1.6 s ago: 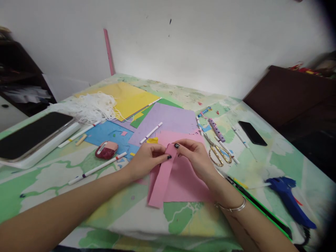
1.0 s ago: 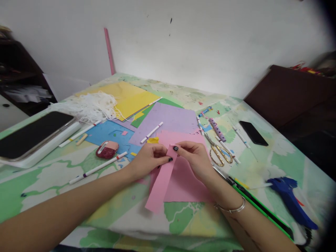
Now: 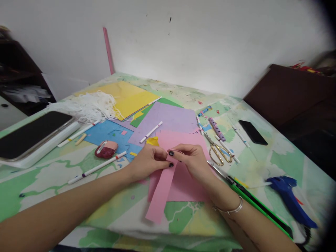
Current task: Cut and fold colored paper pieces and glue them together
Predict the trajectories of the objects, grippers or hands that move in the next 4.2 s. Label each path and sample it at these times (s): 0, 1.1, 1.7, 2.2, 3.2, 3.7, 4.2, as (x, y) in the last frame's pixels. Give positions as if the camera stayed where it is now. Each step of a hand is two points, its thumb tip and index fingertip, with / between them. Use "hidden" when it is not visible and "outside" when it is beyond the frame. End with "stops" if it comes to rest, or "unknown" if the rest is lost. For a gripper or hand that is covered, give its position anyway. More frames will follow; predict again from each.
long pink paper strip: (162, 188) (161, 187) (159, 186) (164, 190) (155, 171) (153, 181) (153, 186)
green utility knife: (249, 197) (249, 197) (249, 197) (249, 197) (240, 195) (217, 218) (219, 217)
left hand: (173, 164)/(171, 166) (172, 161)/(172, 162) (172, 160)/(173, 162) (175, 164)/(170, 172) (164, 146)/(162, 149) (165, 160)/(164, 162) (167, 165)/(166, 167)
right hand: (171, 153)/(169, 153) (174, 150)/(170, 148) (173, 150)/(171, 147) (177, 152)/(176, 154) (241, 195)/(242, 196) (217, 200)/(214, 212) (219, 199)/(216, 211)

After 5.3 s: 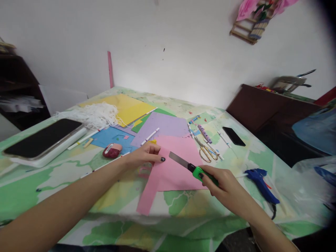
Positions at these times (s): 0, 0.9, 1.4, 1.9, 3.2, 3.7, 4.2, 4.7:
long pink paper strip: (153, 182) (158, 191) (156, 189) (152, 181) (155, 185) (151, 185) (147, 173) (129, 150)
green utility knife: (198, 173) (197, 176) (195, 177) (194, 174) (193, 171) (216, 159) (200, 151) (209, 160)
small pink paper square: hidden hidden hidden hidden hidden (197, 133) (189, 139) (178, 139)
left hand: (168, 161)/(165, 163) (170, 165)/(168, 167) (168, 168)/(169, 170) (173, 163)/(171, 173) (175, 161)/(176, 175) (174, 165)/(173, 179) (170, 156)/(171, 160) (149, 137)/(148, 136)
right hand: (201, 175)/(197, 181) (199, 177)/(198, 186) (197, 180)/(196, 188) (195, 176)/(195, 185) (194, 174)/(192, 179) (215, 162)/(213, 165) (193, 149)/(189, 142) (178, 137)/(176, 140)

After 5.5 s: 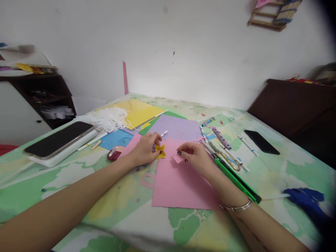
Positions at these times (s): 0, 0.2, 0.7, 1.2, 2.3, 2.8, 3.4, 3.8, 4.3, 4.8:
small pink paper square: (178, 157) (176, 157) (176, 165) (176, 165) (179, 156) (176, 156) (177, 157) (182, 154) stops
folded yellow paper piece: (160, 151) (165, 153) (169, 154) (169, 154) (166, 153) (163, 152) (164, 153) (167, 156) (167, 157) (168, 152)
white marker with purple band: (161, 136) (161, 136) (161, 136) (161, 136) (161, 136) (161, 136) (165, 142) (170, 146) (172, 147) (172, 147)
left hand: (160, 150)/(161, 143) (165, 151)/(166, 142) (168, 154)/(168, 145) (167, 155)/(163, 150) (164, 155)/(168, 148) (168, 154)/(171, 151) (167, 154)/(171, 150) (162, 152)/(161, 149) (164, 155)/(165, 150) (166, 150)/(164, 147)
right hand: (180, 154)/(177, 152) (177, 153)/(177, 150) (176, 158)/(176, 160) (175, 157)/(176, 159) (181, 152)/(178, 149) stops

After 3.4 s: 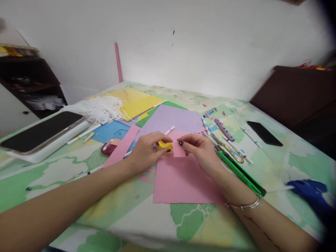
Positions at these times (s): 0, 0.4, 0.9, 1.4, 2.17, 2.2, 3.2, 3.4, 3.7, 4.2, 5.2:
small pink paper square: (179, 150) (185, 147) (183, 147) (183, 149) (182, 150) (182, 150) (179, 156) (179, 156) (179, 156) (180, 158) (178, 159)
folded yellow paper piece: (165, 147) (168, 149) (169, 151) (170, 145) (170, 142) (170, 142) (170, 141) (171, 142) stops
white marker with purple band: (166, 134) (171, 138) (173, 139) (174, 140) (178, 154) stops
left hand: (168, 147)/(173, 142) (162, 145)/(161, 141) (164, 148)/(165, 143) (166, 142)/(164, 139) (166, 140)/(163, 137) (166, 140)/(162, 137) (168, 142)/(166, 138) (168, 143)/(168, 139) (169, 147)/(171, 141) (167, 149)/(171, 135) (168, 146)/(169, 138)
right hand: (183, 145)/(179, 142) (186, 142)/(182, 139) (186, 143)/(181, 140) (185, 143)/(180, 140) (184, 145)/(180, 143) (184, 145)/(180, 143) (180, 148)/(173, 144) (179, 148)/(173, 145) (178, 149)/(173, 145) (177, 150)/(173, 145) (176, 152)/(171, 149)

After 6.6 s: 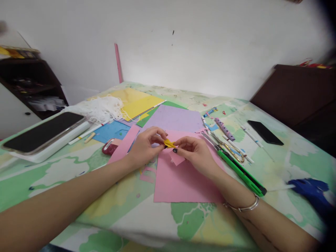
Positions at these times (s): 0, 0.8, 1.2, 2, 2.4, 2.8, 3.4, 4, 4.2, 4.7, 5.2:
small pink paper square: (177, 157) (178, 159) (179, 156) (178, 153) (178, 148) (177, 147) (174, 144) stops
folded yellow paper piece: (170, 143) (172, 149) (171, 144) (168, 141) (163, 144) stops
left hand: (167, 146)/(166, 141) (168, 149)/(171, 148) (168, 145)/(169, 146) (166, 141)/(163, 140) (157, 143)/(157, 140) (162, 144)/(166, 141) (172, 145)/(173, 146) (173, 148)/(171, 147) (172, 147)/(170, 147) (172, 148)/(167, 142) (172, 149)/(169, 143)
right hand: (175, 149)/(174, 147) (177, 151)/(174, 152) (179, 149)/(176, 148) (179, 147)/(178, 144) (183, 145)/(181, 141) (182, 144)/(181, 140) (181, 153)/(176, 145) (174, 149)/(179, 149) (175, 148)/(180, 149) (175, 148)/(179, 143) (174, 149)/(177, 147)

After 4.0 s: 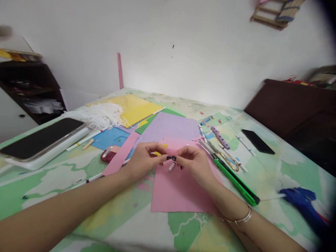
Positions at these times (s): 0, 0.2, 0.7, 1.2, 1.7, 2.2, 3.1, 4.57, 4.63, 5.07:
small pink paper square: (171, 153) (171, 153) (171, 153) (171, 155) (170, 158) (170, 165) (147, 136) (149, 134) (149, 134) (153, 135)
gold-handled scissors: (223, 156) (223, 156) (223, 156) (223, 156) (223, 156) (223, 156) (224, 155) (222, 142) (223, 139) (199, 143)
left hand: (171, 156)/(169, 156) (171, 156)/(168, 156) (170, 157)/(166, 151) (170, 158)/(167, 152) (172, 160)/(171, 157) (169, 169)/(172, 170) (154, 136)/(150, 133) (156, 135)/(153, 134) (156, 134)/(152, 134) (159, 139)/(157, 138)
right hand: (172, 157)/(177, 158) (173, 157)/(178, 158) (173, 157)/(177, 152) (172, 158)/(175, 156) (171, 161)/(174, 156) (174, 167)/(171, 161) (224, 158)/(224, 159) (223, 141)/(221, 140) (224, 138)/(221, 137) (190, 142)/(192, 145)

